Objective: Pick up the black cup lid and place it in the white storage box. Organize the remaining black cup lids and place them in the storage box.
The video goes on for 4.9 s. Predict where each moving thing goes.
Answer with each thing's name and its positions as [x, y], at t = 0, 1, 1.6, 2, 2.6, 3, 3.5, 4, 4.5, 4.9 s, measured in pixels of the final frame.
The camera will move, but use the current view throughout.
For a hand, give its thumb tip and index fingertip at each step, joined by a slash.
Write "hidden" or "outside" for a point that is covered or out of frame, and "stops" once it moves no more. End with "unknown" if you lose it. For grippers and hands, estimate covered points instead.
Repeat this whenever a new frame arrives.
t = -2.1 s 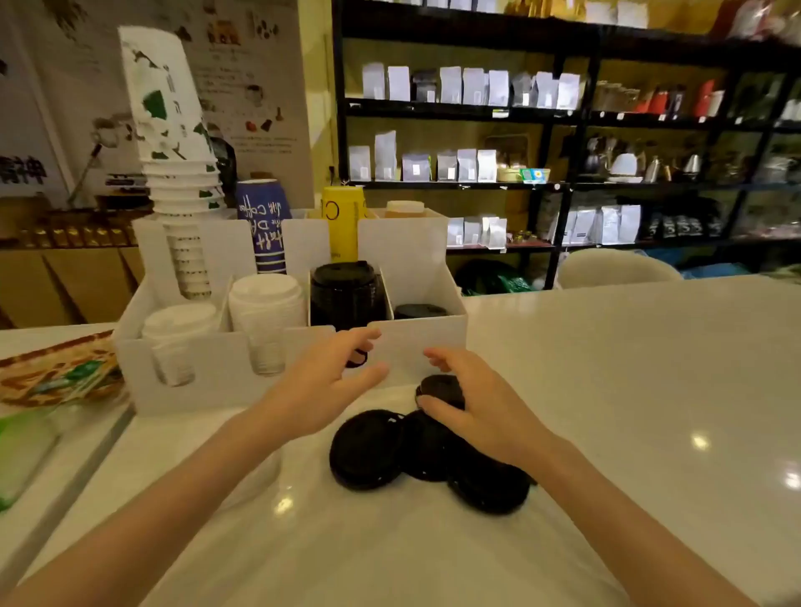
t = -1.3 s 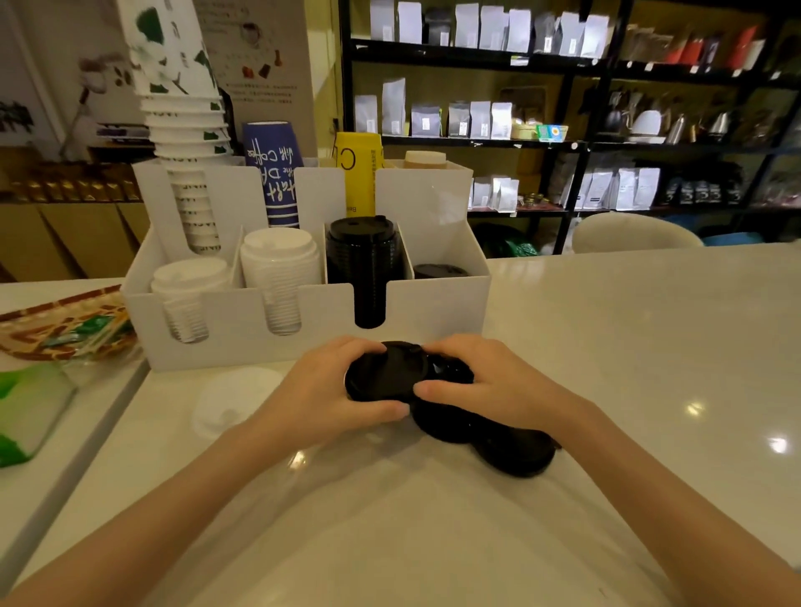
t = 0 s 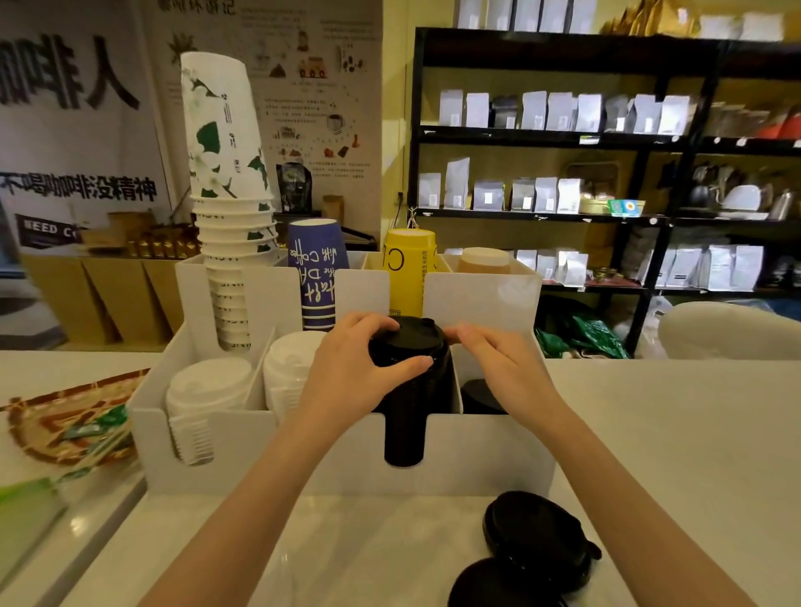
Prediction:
black cup lid: [538, 536] [538, 536] [538, 539] [536, 496] [440, 325] [404, 327] [402, 336] stops
left hand: [429, 354]/[404, 317] [489, 388]/[484, 340] [550, 565]/[519, 496] [555, 518]/[538, 459] [440, 338]/[415, 294] [412, 334]/[383, 301] [410, 345]/[387, 313] [413, 344]/[395, 315] [530, 429]/[512, 370] outside/[609, 561]
right hand: [461, 325]/[446, 348] [529, 403]/[520, 357] [587, 534]/[567, 521] [592, 493]/[565, 484] [506, 305]/[478, 309] [470, 312]/[434, 312] [449, 329]/[419, 334] [456, 371]/[465, 319] [598, 566]/[593, 490] outside

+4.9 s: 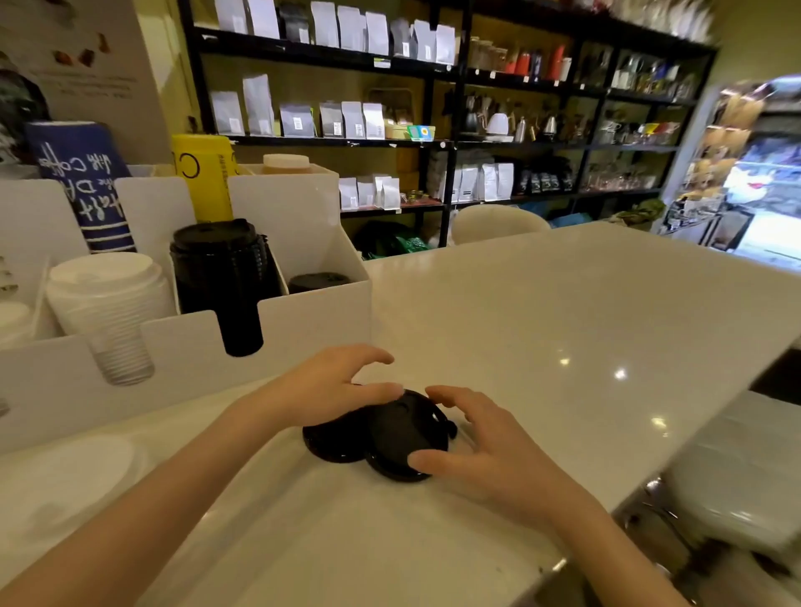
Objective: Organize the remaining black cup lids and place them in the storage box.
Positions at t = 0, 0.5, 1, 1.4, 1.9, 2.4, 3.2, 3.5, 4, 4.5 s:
black cup lid: [408, 434] [397, 414] [331, 293] [241, 222] [219, 230] [218, 232] [210, 230] stops
black cup lid: [337, 438] [337, 438] [337, 438] [337, 438] [337, 438] [337, 438] [337, 438] [337, 438] [357, 414] [330, 349]
left hand: [407, 386]/[403, 354] [402, 455]/[405, 378] [335, 318]/[321, 246] [257, 237]/[205, 185] [230, 239]/[188, 195] [226, 241]/[197, 211] [288, 263]/[268, 218] [335, 323]/[331, 294] [355, 454]/[358, 390] [335, 379]/[341, 298]
right hand: [410, 452]/[418, 382] [419, 437]/[416, 388] [354, 301]/[352, 266] [270, 216]/[266, 189] [276, 206]/[246, 203] [259, 220]/[240, 206] [346, 357]/[343, 309] [348, 442]/[350, 380] [356, 442]/[360, 397] [337, 382]/[340, 317]

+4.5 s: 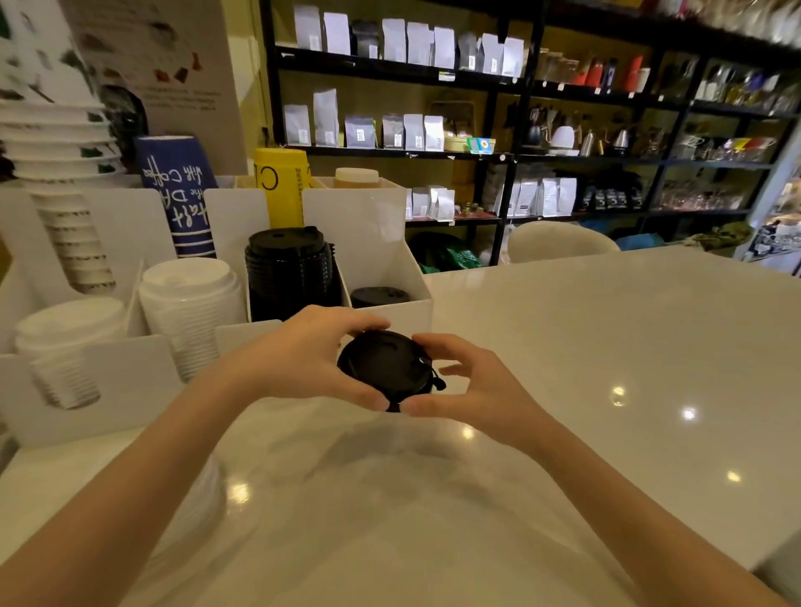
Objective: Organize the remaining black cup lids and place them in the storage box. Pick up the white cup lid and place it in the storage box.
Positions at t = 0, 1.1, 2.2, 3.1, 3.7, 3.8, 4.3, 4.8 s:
black cup lid: [387, 367] [286, 236] stops
stack of white cup lids: [182, 507] [182, 507] [182, 507] [168, 493] [152, 436] [128, 395] [79, 276] [85, 314]
left hand: [394, 402]/[404, 316] [295, 244]/[275, 205] [246, 266]/[233, 223] [176, 570]/[118, 442] [138, 501]/[85, 409] [114, 457]/[45, 361] [61, 293]/outside [71, 321]/[22, 284]
right hand: [396, 404]/[401, 336] [317, 238]/[306, 214] [266, 271]/[255, 235] [176, 553]/[140, 444] [134, 506]/[125, 397] [111, 459]/[97, 353] [73, 227]/[58, 223] [71, 260]/[67, 267]

